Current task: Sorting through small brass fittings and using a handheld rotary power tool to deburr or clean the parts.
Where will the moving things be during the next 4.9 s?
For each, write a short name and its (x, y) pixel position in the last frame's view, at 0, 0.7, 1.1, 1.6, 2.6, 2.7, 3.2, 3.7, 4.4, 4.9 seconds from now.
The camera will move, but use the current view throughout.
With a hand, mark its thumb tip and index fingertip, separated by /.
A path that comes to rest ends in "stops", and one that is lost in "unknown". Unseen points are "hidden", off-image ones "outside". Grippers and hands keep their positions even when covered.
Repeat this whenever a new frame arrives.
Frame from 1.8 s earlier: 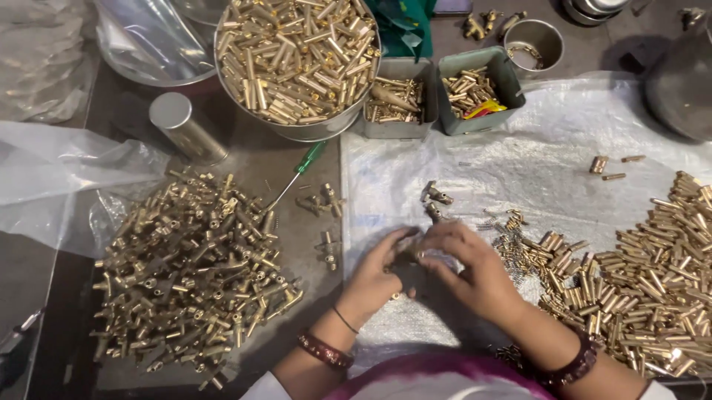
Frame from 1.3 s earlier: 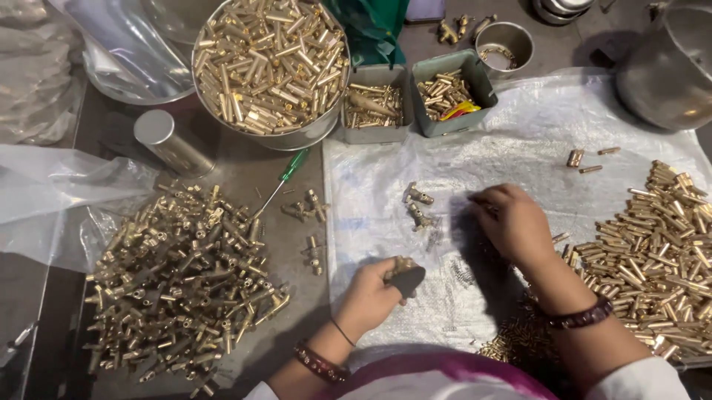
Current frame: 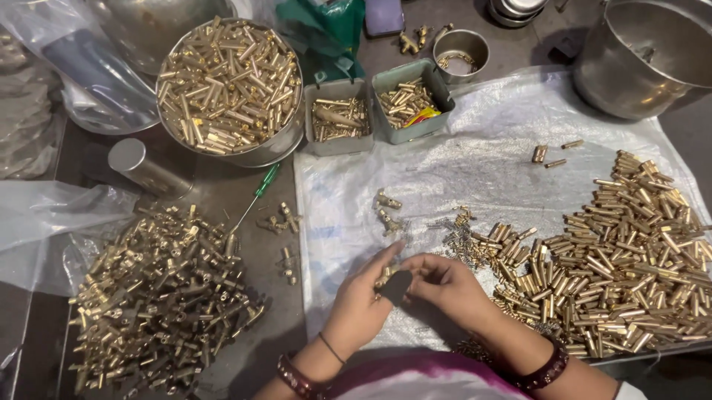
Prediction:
brass valve fitting: (385, 278) (394, 282) (406, 304) (406, 281) (393, 295) (392, 296) (385, 292) (387, 297) hidden hidden
brass valve fitting: (390, 223) (390, 223) (390, 223) (390, 223) (390, 223) (390, 223) (390, 223) (390, 223) (391, 217) (398, 266)
left hand: (403, 283)/(398, 241) (395, 299)/(408, 275) (411, 320)/(422, 314) (418, 293)/(425, 283) (401, 270)/(413, 284) (404, 272)/(414, 286) (384, 261)/(401, 263) (387, 280)/(405, 275) (326, 283)/(324, 240) (387, 294)/(401, 252)
right hand: (409, 287)/(400, 276) (412, 288)/(409, 278) (483, 238)/(486, 225) (433, 263)/(423, 252) (472, 207)/(475, 197) (473, 210)/(479, 199) (402, 275)/(400, 264) (402, 286)/(409, 275) (397, 251)/(383, 227) (428, 220)/(426, 210)

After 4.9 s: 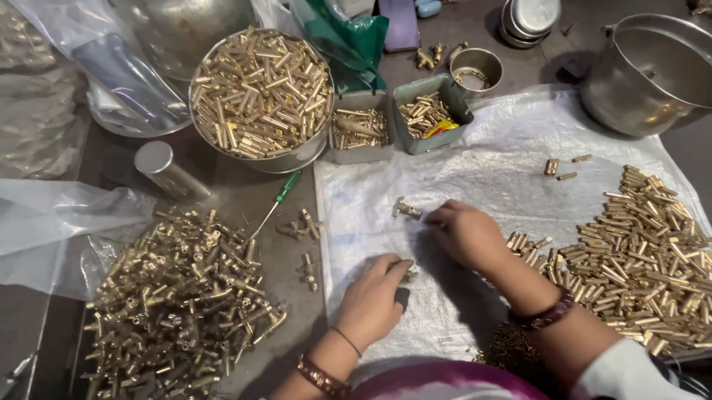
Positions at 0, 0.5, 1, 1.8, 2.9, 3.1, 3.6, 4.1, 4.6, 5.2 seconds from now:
brass valve fitting: (407, 274) (401, 273) (404, 269) (413, 281) (402, 275) (404, 280) (420, 285) (417, 292) (414, 303) (414, 292)
left hand: (395, 302)/(409, 261) (411, 293)/(414, 265) (414, 292)/(422, 264) (401, 302)/(410, 272) (404, 292)/(417, 278) (409, 298)/(421, 282) (419, 309)/(434, 294) (419, 314)/(430, 307) (426, 296)/(429, 308) (415, 291)/(426, 301)
right hand: (435, 230)/(433, 220) (422, 250)/(417, 241) (419, 271)/(418, 261) (424, 297)/(419, 281) (628, 237)/(618, 209) (552, 254)/(550, 233) (458, 274)/(453, 260) (433, 283)/(428, 272) (431, 295)/(422, 285) (488, 215)/(486, 205)

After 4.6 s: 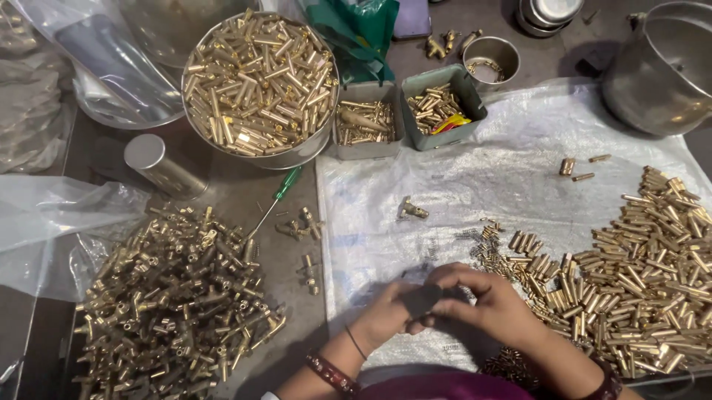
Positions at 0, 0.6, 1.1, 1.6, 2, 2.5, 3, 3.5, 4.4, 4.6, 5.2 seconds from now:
brass valve fitting: (425, 311) (424, 298) (411, 284) (406, 283) (407, 303) hidden hidden hidden hidden hidden hidden
brass valve fitting: (413, 210) (413, 210) (413, 210) (413, 210) (413, 210) (417, 204) (400, 279) (420, 289) (411, 283) (415, 285) (419, 290)
left hand: (435, 301)/(437, 312) (424, 295)/(435, 306) (410, 263)/(425, 291) (393, 267)/(411, 279) (407, 275)/(423, 278) (418, 279)/(423, 299) (415, 281)/(422, 268) (425, 306)/(437, 295) (417, 301)/(428, 276) (422, 300)/(438, 283) (419, 308)/(441, 291)
right hand: (441, 301)/(432, 290) (502, 216)/(500, 204) (450, 251)/(444, 237) (421, 290)/(416, 275) (426, 296)/(424, 284) (417, 213)/(421, 199) (408, 224)/(401, 206) (445, 280)/(439, 263) (437, 280)/(431, 270) (512, 221)/(516, 210) (514, 234)/(517, 226)

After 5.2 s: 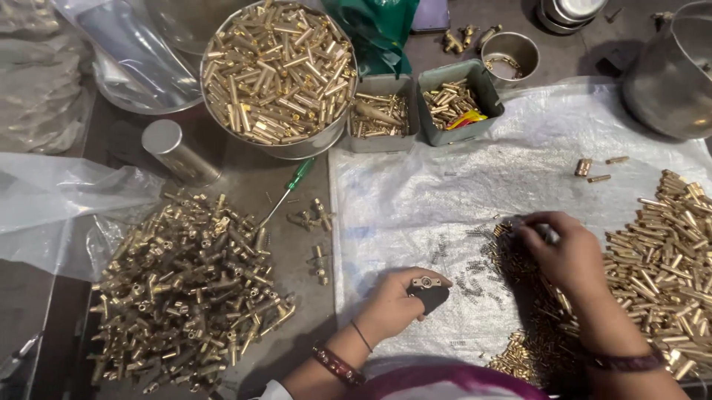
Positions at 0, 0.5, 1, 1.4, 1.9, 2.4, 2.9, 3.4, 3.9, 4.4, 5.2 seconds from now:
brass valve fitting: (426, 283) (427, 281) (427, 299) (403, 286) (406, 296) (406, 297) (405, 288) (404, 290) (403, 289) (404, 296) hidden
left hand: (425, 301)/(448, 285) (428, 299)/(440, 287) (431, 289)/(436, 289) (403, 251)/(422, 281) (406, 258)/(428, 264) (407, 257)/(433, 272) (412, 263)/(424, 285) (407, 257)/(424, 284) (400, 255)/(418, 269) (409, 269)/(423, 272) (224, 308)/(211, 279)
right hand: (524, 231)/(527, 223) (448, 272)/(436, 265) (453, 283)/(446, 270) (525, 217)/(524, 205) (421, 277)/(415, 272) (416, 279)/(414, 273) (512, 227)/(511, 213) (498, 235)/(500, 224) (424, 283)/(422, 269) (429, 287)/(429, 276) (605, 165)/(633, 136)

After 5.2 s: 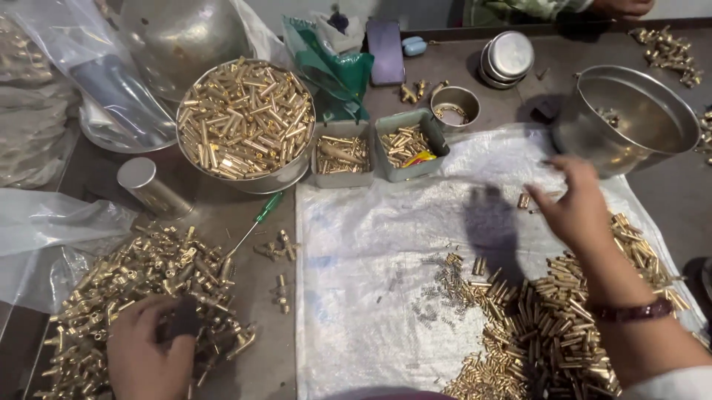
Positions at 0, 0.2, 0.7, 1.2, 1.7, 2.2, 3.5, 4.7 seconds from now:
steel pot: (623, 120) (623, 120) (623, 120) (623, 115) (578, 175) (561, 175) (626, 112) (576, 111)
batch of brass valve fittings: (607, 117) (607, 117) (607, 117) (612, 106) (562, 173) (507, 213) (508, 205) (502, 191)
left hand: (185, 332)/(174, 304) (222, 331)/(214, 298) (354, 322)/(359, 281) (418, 243)/(414, 195) (456, 265)/(445, 225) (452, 256)/(440, 217) (444, 249)/(437, 216) (354, 251)/(342, 220)
right hand: (525, 189)/(543, 164) (563, 144)/(594, 112) (511, 214)/(513, 200) (584, 137)/(616, 94) (509, 223)/(521, 195) (598, 202)/(605, 196) (634, 147)/(590, 160) (466, 202)/(472, 189)

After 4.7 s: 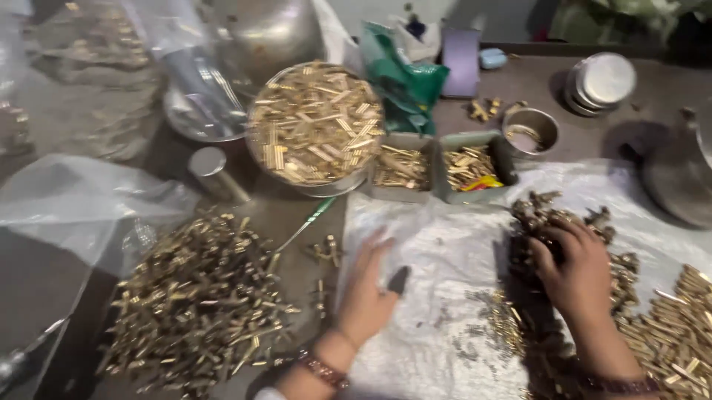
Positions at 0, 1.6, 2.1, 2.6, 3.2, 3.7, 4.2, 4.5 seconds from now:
black rotary power tool: (13, 362) (13, 362) (256, 352) (461, 343) outside outside outside outside
batch of brass valve fittings: (573, 244) hidden hidden hidden (533, 399) (533, 399) hidden hidden
left hand: (397, 274)/(390, 240) outside (178, 90)/(160, 55) outside/(206, 370) (191, 392)/(180, 351) (185, 398)/(194, 363) (208, 359)/(224, 372) (215, 376)/(237, 391)
right hand: (526, 246)/(536, 233) (316, 303)/(311, 288) (288, 332)/(271, 257) (477, 297)/(425, 307) outside outside outside outside

